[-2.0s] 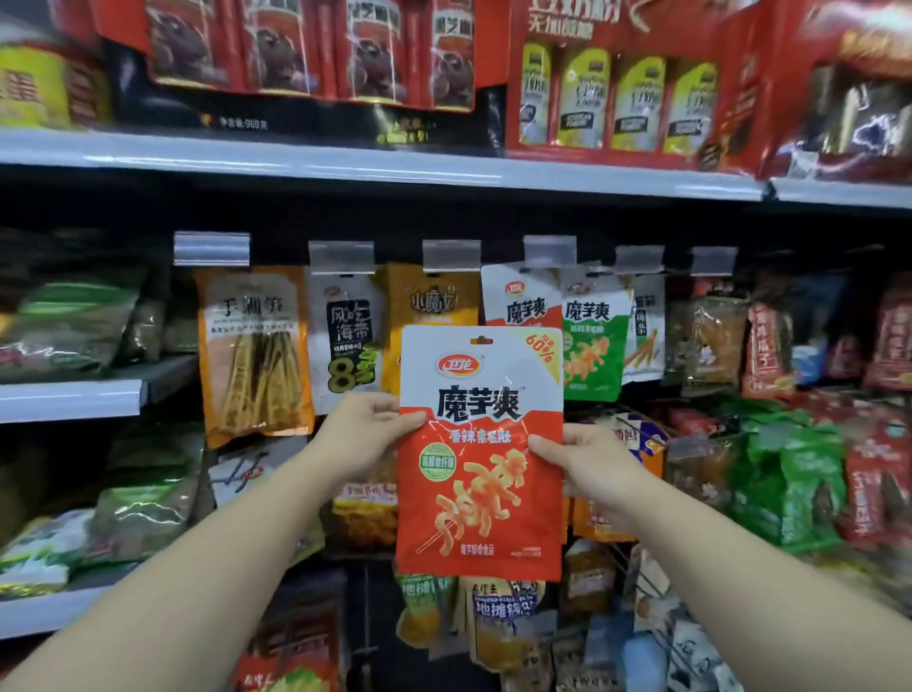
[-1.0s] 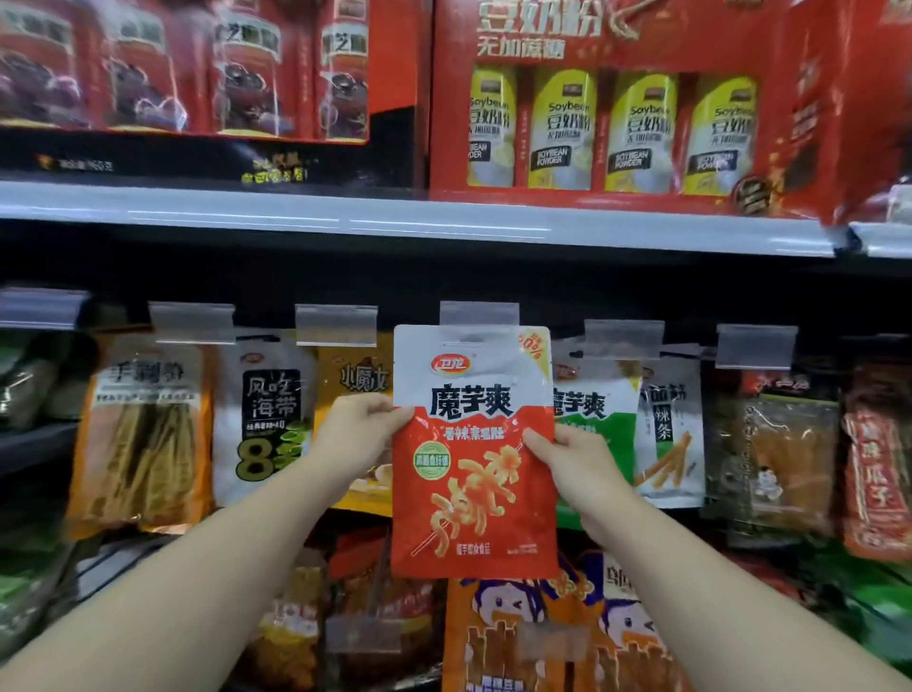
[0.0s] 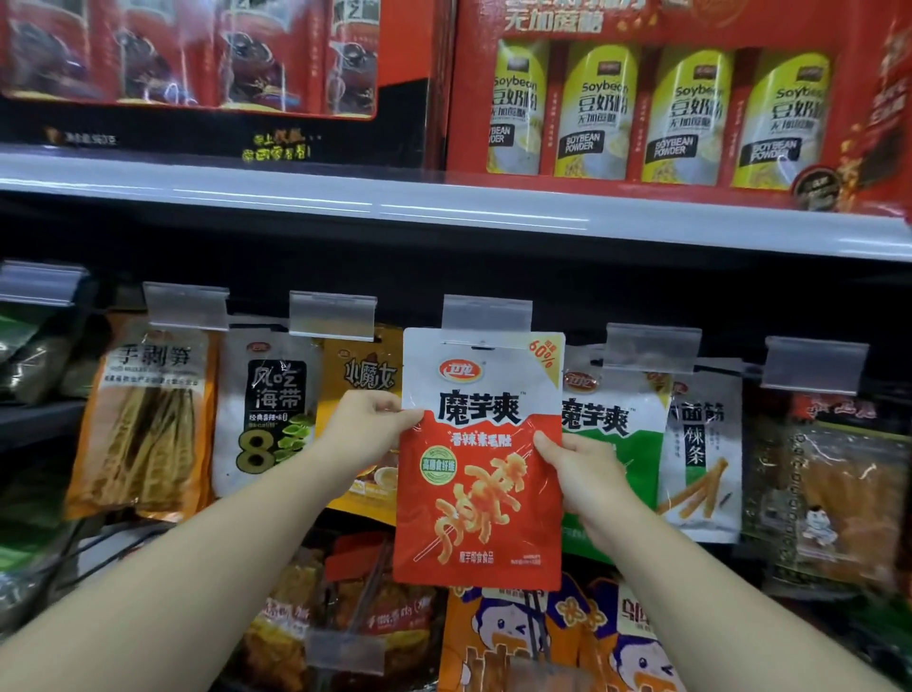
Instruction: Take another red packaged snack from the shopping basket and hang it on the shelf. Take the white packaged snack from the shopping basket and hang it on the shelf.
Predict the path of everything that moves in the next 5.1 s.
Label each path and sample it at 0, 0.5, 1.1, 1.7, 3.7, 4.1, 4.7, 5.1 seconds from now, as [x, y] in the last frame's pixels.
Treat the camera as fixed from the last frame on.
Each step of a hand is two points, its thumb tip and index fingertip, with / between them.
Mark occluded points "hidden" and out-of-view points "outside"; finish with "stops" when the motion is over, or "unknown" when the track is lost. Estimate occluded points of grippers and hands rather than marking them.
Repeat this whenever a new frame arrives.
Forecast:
left hand: [422, 405]/[415, 429] [427, 355]/[430, 353] [437, 339]/[441, 346] [438, 350]/[440, 358] unknown
right hand: [535, 430]/[519, 450] [532, 423]/[515, 436] [521, 345]/[524, 345] [515, 350]/[523, 370] outside outside outside outside

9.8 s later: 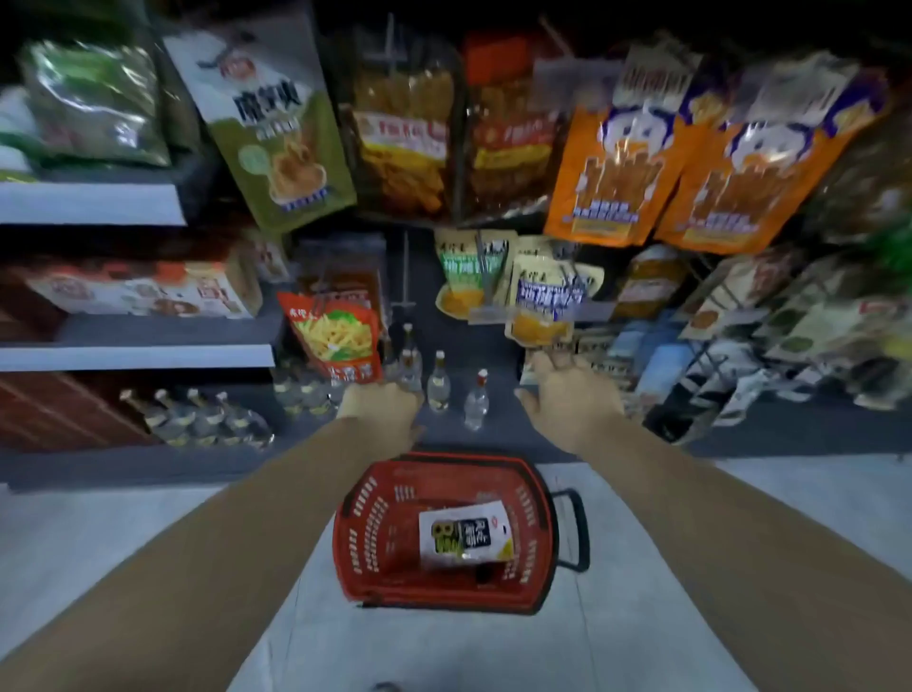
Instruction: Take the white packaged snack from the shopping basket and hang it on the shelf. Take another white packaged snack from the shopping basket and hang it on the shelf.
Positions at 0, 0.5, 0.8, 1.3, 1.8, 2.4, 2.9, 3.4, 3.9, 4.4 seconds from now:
white kelp snack pouch: [466, 535] [466, 535] [459, 536] [458, 533] [436, 502] [425, 477] [340, 112] outside outside outside
left hand: [423, 418]/[416, 396] [435, 528]/[430, 517] [451, 531]/[445, 516] [455, 533]/[460, 507] [431, 506]/[434, 490] [408, 452]/[412, 445] [332, 139]/[339, 128] outside outside outside
right hand: [523, 383]/[537, 358] [488, 517]/[491, 496] [490, 525]/[490, 511] [496, 522]/[494, 517] [446, 501]/[449, 495] [451, 461]/[448, 455] [457, 176]/[450, 182] outside outside outside

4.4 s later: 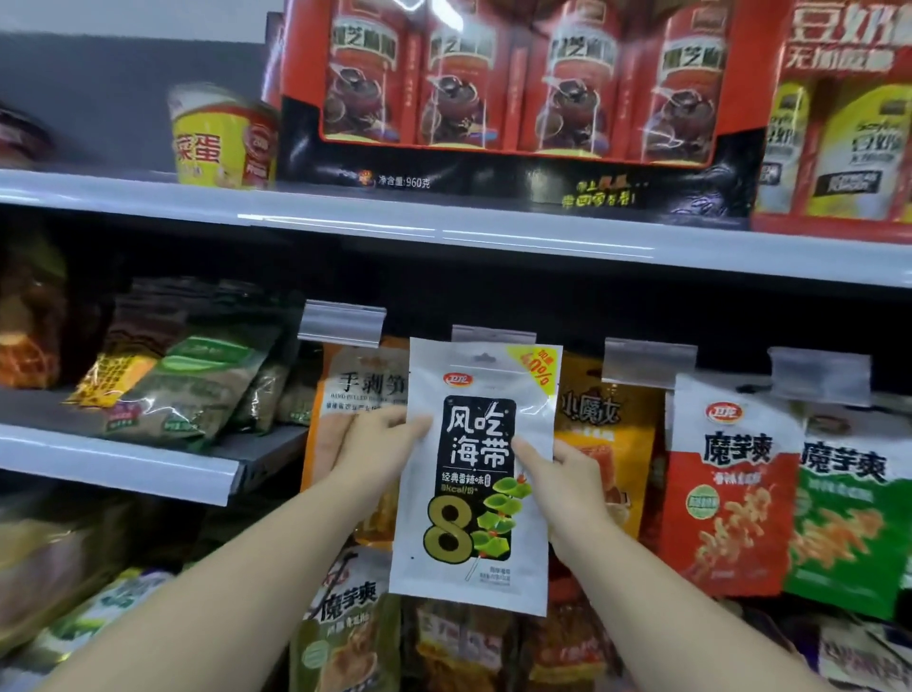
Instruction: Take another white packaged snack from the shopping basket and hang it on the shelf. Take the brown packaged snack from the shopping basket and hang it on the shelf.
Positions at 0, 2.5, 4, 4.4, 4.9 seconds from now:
left hand: [431, 416]/[441, 426] outside outside outside outside
right hand: [515, 434]/[510, 439] outside outside outside outside

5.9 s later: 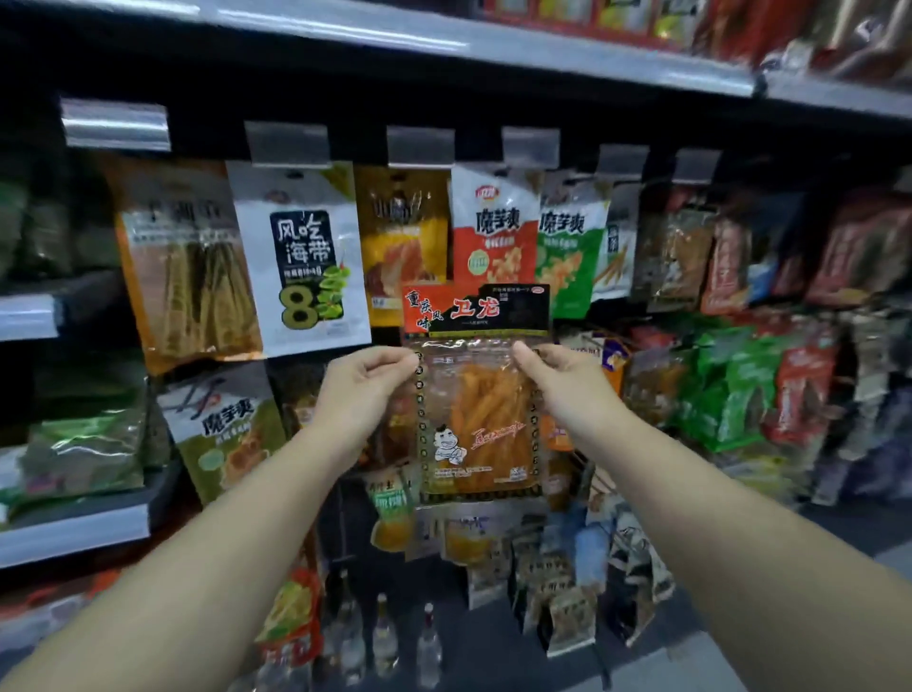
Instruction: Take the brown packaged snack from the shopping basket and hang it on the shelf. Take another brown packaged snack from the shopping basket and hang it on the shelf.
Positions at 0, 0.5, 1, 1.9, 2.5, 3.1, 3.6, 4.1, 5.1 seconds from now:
clear packet of brown spicy strips: [479, 392] [595, 361] [732, 315] [719, 246] [700, 255] [680, 255] [683, 249] [683, 249] hidden
left hand: [417, 358]/[422, 358] [574, 305]/[563, 314] [731, 256]/[735, 250] [726, 185]/[724, 190] [708, 193]/[680, 199] [685, 202]/[667, 209] [677, 258]/[647, 255] [600, 407]/[569, 401] outside
right hand: [512, 342]/[504, 368] [641, 302]/[622, 322] [774, 258]/[755, 288] [751, 187]/[753, 215] [733, 195]/[736, 222] [713, 206]/[717, 210] [713, 269]/[711, 248] [662, 376]/[641, 351] outside

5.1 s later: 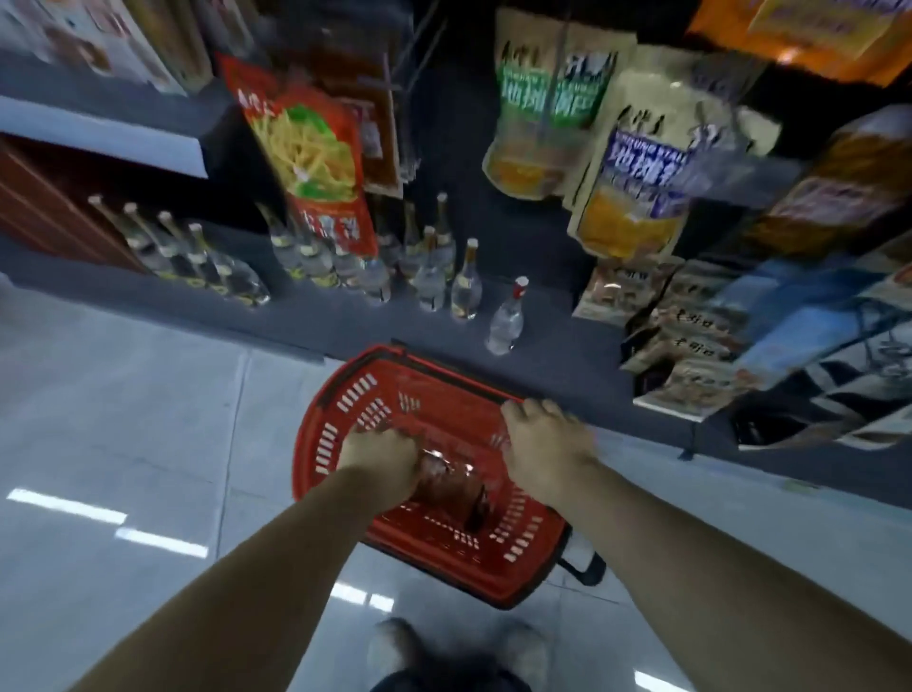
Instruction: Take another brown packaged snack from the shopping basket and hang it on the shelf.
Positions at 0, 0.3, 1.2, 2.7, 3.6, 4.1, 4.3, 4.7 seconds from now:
clear packet of brown spicy strips: [449, 488] [449, 488] [459, 494] [441, 448] hidden hidden hidden hidden
left hand: [419, 445]/[415, 427] [427, 479]/[436, 470] [438, 493]/[456, 459] [428, 419]/[435, 419] outside unknown
right hand: [506, 442]/[506, 404] [475, 473]/[477, 441] [484, 469]/[481, 453] [451, 427]/[456, 419] outside unknown

